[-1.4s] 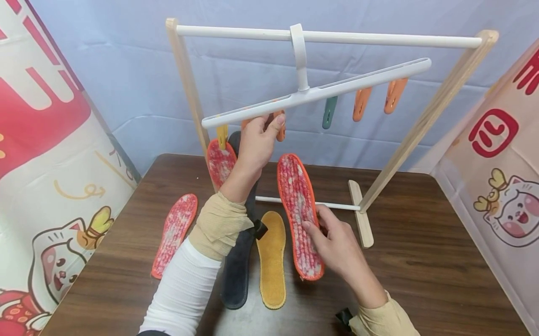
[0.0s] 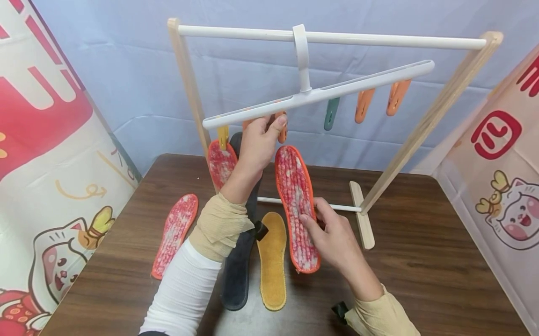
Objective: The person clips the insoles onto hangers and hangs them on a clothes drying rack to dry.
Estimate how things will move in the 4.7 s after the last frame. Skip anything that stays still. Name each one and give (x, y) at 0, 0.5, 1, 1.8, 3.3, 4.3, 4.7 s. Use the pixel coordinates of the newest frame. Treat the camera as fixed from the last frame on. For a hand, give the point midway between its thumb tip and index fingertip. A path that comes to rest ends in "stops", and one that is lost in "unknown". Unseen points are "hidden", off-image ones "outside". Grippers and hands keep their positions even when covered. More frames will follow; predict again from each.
red patterned insole with orange trim: (297, 208) (296, 206) (295, 203) (291, 199) (289, 194) (288, 192) (288, 188)
right hand: (307, 210) (306, 209) (305, 205) (301, 201) (296, 198) (297, 199) (303, 199)

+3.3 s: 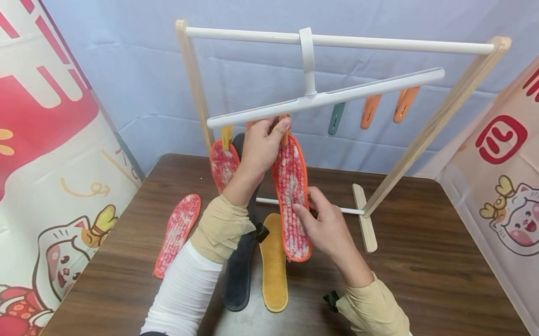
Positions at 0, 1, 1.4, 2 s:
red patterned insole with orange trim: (292, 196) (292, 193) (292, 189) (292, 184)
right hand: (300, 199) (300, 201) (306, 200) (344, 181)

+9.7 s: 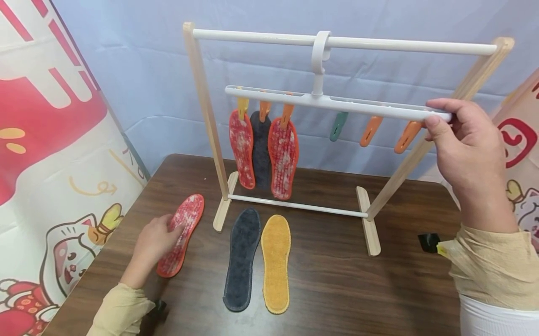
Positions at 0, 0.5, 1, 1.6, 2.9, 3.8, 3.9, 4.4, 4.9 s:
red patterned insole with orange trim: (180, 235) (181, 237) (180, 236) (179, 236) (180, 234) (182, 236) (182, 236) (187, 235) (194, 242)
left hand: (184, 220) (184, 231) (182, 236) (181, 237) (182, 232) (185, 232) (185, 232) (190, 230) (197, 233)
right hand: (434, 111) (434, 111) (435, 111) (433, 113) (424, 118) stops

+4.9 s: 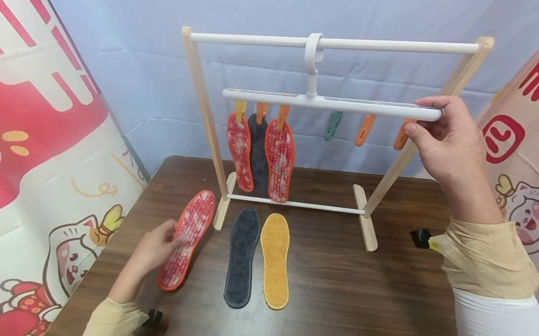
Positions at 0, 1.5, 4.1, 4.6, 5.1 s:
red patterned insole with orange trim: (186, 240) (229, 244) (304, 227) (316, 221) (326, 216)
left hand: (193, 235) (235, 243) (307, 227) (317, 222) (327, 218)

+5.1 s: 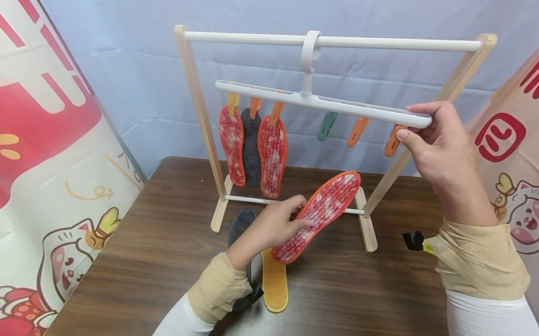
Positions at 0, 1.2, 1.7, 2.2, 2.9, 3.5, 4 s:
red patterned insole with orange trim: (317, 217) (333, 206) (337, 203) (342, 203) (345, 201) (349, 199) (354, 198)
left hand: (317, 218) (333, 208) (337, 205) (341, 205) (343, 205) (346, 202) (349, 198)

